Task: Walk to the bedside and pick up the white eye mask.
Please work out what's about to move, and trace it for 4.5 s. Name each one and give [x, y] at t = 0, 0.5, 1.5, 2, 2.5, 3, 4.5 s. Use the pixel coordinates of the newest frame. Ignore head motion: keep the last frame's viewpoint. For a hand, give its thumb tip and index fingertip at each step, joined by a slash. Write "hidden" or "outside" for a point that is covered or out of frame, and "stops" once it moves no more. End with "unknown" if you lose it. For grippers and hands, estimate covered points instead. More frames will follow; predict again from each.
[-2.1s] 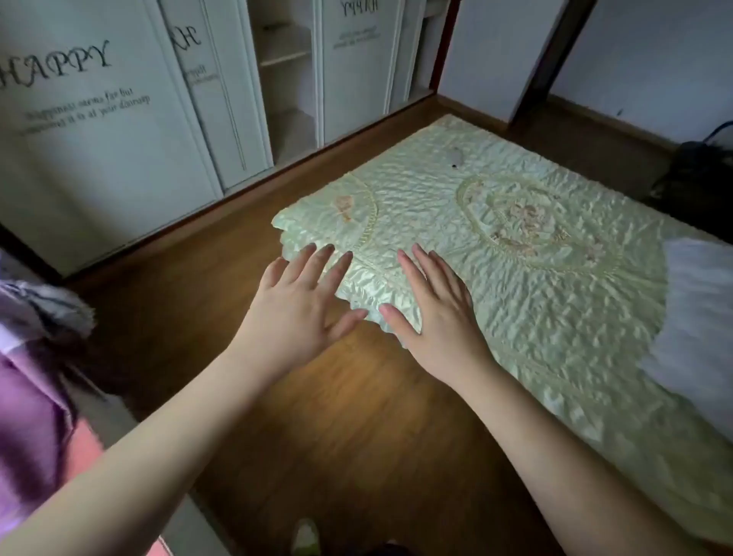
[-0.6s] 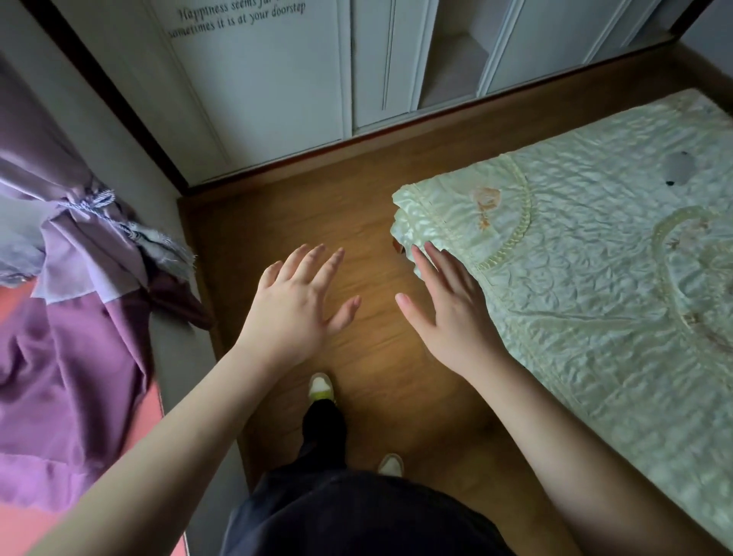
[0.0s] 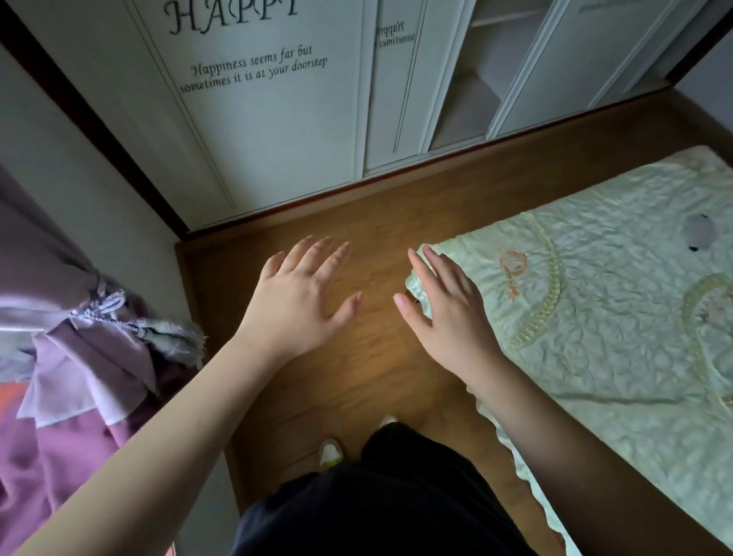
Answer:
left hand: [360, 291]/[344, 244] [419, 154]/[406, 127] [456, 21]/[454, 21] [549, 3]/[551, 3] outside outside outside
right hand: [400, 293]/[411, 251] [428, 159]/[437, 135] [464, 29]/[479, 36] [551, 14]/[563, 24] [598, 10]/[613, 15] outside outside

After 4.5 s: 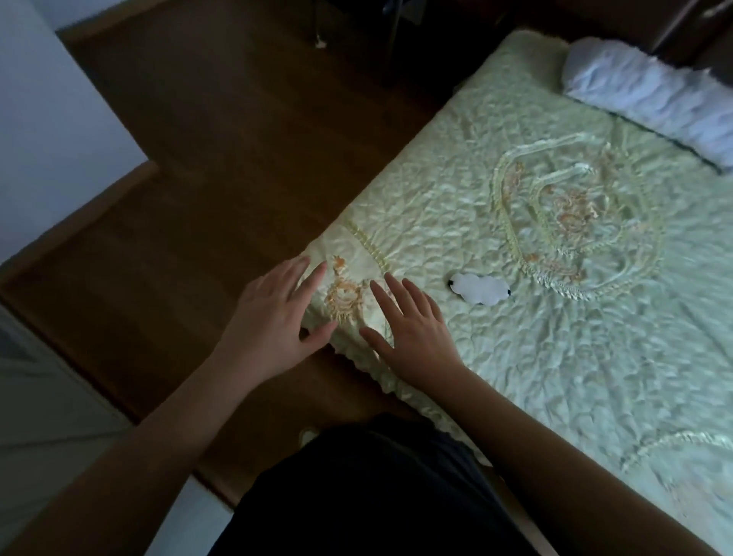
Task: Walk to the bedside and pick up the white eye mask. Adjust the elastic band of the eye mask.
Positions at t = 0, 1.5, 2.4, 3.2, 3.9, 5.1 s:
white eye mask with black strap: [479, 288] [479, 288] [479, 288] [474, 291] [498, 272] [494, 263]
left hand: [336, 320]/[322, 262] [503, 245]/[507, 221] [467, 289]/[479, 263] [466, 290]/[475, 267] [499, 268]/[483, 261] [500, 263]/[494, 264]
right hand: [362, 326]/[376, 279] [520, 266]/[537, 261] [487, 295]/[503, 307] [482, 287]/[495, 294] [502, 278]/[507, 283] [497, 261]/[504, 265]

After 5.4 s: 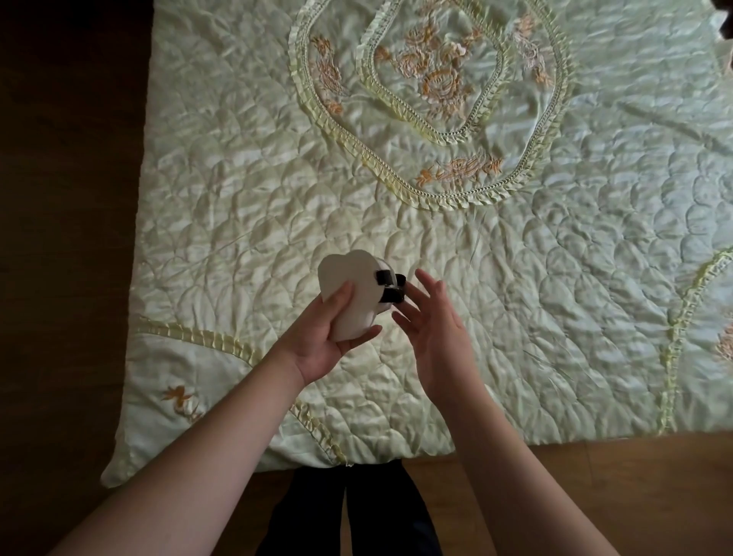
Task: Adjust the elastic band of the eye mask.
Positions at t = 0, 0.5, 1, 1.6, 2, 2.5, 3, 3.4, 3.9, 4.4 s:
white eye mask with black strap: [357, 292] [368, 305] [352, 288] [364, 291] [378, 303] [363, 293] [363, 317] [376, 345] [400, 439] [474, 490]
left hand: [359, 283]/[374, 279] [349, 297]/[387, 297] [330, 287]/[350, 290] [364, 301]/[361, 303] [350, 299]/[361, 304] [383, 287]/[390, 299] [368, 303]/[364, 292] [378, 327]/[356, 302] [364, 340]/[354, 269] [303, 419]/[287, 317]
right hand: [430, 281]/[410, 270] [373, 290]/[379, 282] [380, 289]/[411, 268] [375, 299]/[384, 265] [389, 299]/[386, 295] [391, 311]/[391, 269] [385, 316]/[393, 286] [386, 351]/[406, 308] [401, 379]/[420, 355] [460, 391]/[481, 339]

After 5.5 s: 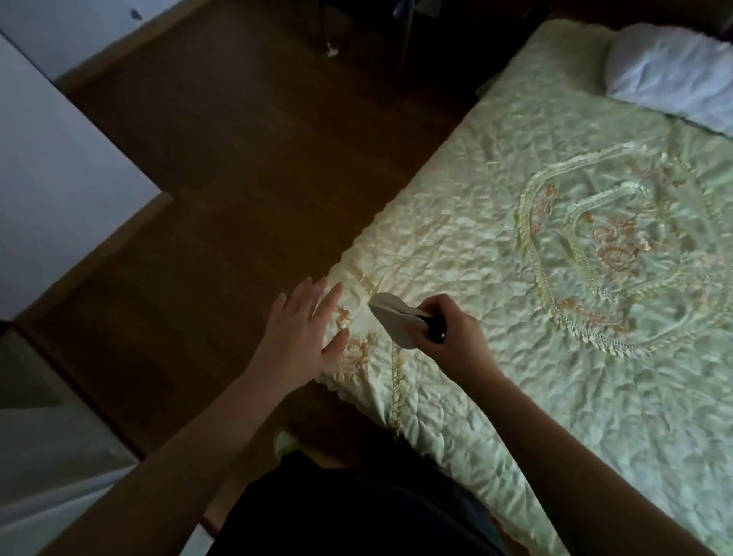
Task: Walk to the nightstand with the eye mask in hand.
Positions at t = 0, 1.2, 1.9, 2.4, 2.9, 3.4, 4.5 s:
white eye mask with black strap: [402, 319] [122, 209] [140, 86] [171, 24] outside outside outside
left hand: [347, 328]/[337, 282] [89, 245]/[93, 216] [76, 92]/[85, 69] [125, 21]/[149, 7] outside outside outside
right hand: [409, 330]/[419, 314] [135, 228]/[124, 207] [150, 109]/[136, 76] [174, 43]/[171, 18] outside outside outside

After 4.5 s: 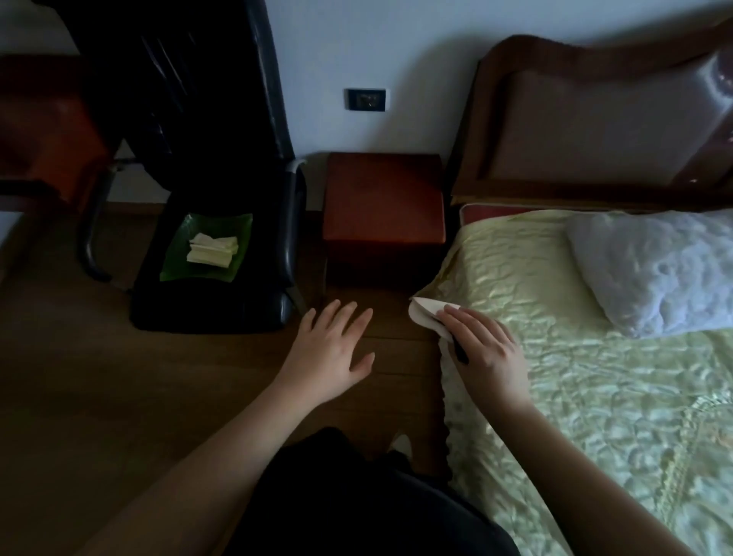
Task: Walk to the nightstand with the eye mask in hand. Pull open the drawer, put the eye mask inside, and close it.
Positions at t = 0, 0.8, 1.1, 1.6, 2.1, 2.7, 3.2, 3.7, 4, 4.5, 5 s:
white eye mask with black strap: [435, 318] [375, 193] [401, 200] [401, 225] [399, 253] [404, 258] [406, 260] [403, 255] [405, 258] [403, 266] [403, 271]
left hand: [373, 352]/[366, 309] [348, 225]/[349, 199] [366, 236]/[366, 216] [378, 251]/[378, 239] [373, 270]/[374, 265] [382, 261]/[384, 254] [381, 278]/[383, 269] [381, 290]/[383, 286] stops
right hand: [450, 333]/[445, 312] [387, 209]/[386, 197] [413, 216]/[410, 203] [411, 238]/[405, 226] [407, 265]/[403, 253] [414, 268]/[410, 258] [416, 271]/[412, 260] [412, 266]/[407, 253] [413, 264]/[410, 255] [407, 264]/[404, 261] [404, 267]/[410, 264]

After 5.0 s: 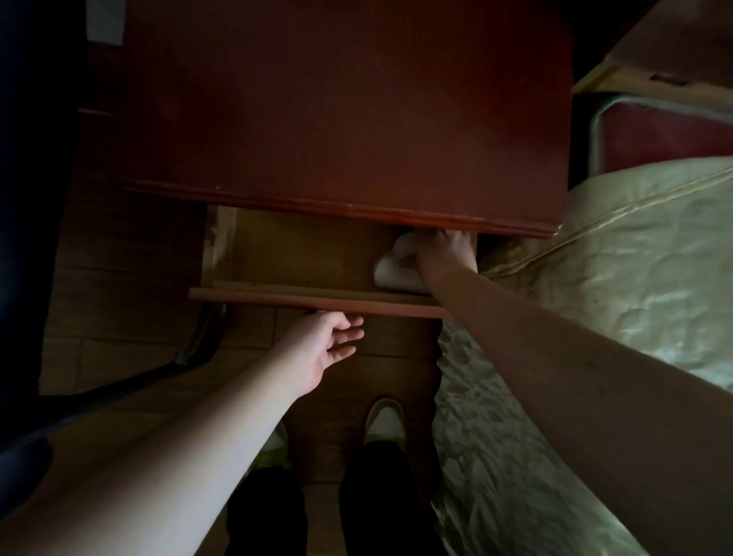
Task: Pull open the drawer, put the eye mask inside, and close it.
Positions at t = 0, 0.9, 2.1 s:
wooden nightstand drawer: [332, 269] [335, 265] [343, 234]
left hand: [345, 326]/[354, 312] [347, 339]/[360, 302] [356, 284]/[374, 248]
right hand: [404, 255]/[417, 245] [370, 323]/[397, 267] [429, 310]/[421, 274]

